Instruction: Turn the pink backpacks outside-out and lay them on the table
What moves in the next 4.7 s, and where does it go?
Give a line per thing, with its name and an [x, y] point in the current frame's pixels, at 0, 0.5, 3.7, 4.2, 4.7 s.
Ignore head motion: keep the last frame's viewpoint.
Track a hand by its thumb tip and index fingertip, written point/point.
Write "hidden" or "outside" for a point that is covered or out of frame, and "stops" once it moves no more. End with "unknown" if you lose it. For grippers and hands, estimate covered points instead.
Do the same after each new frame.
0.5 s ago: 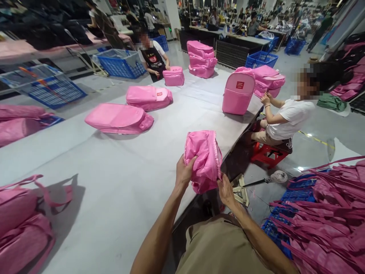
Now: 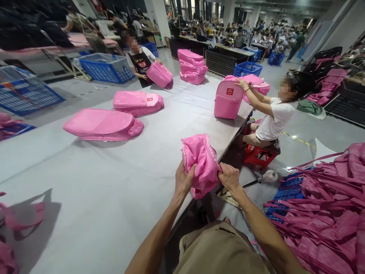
pink backpack: [201, 164] [206, 171] [270, 181] [259, 178] [252, 179]
left hand: [196, 163]/[194, 160] [190, 166]/[187, 161] [276, 156]/[262, 160] unknown
right hand: [222, 169]/[220, 169] [231, 176]/[233, 180] unknown

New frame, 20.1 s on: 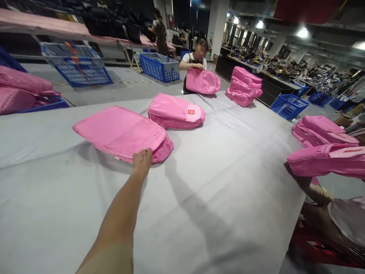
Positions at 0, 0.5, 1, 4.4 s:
pink backpack: [124, 135] [150, 203] outside hidden
left hand: [149, 154]/[150, 150] [185, 240]/[193, 229] unknown

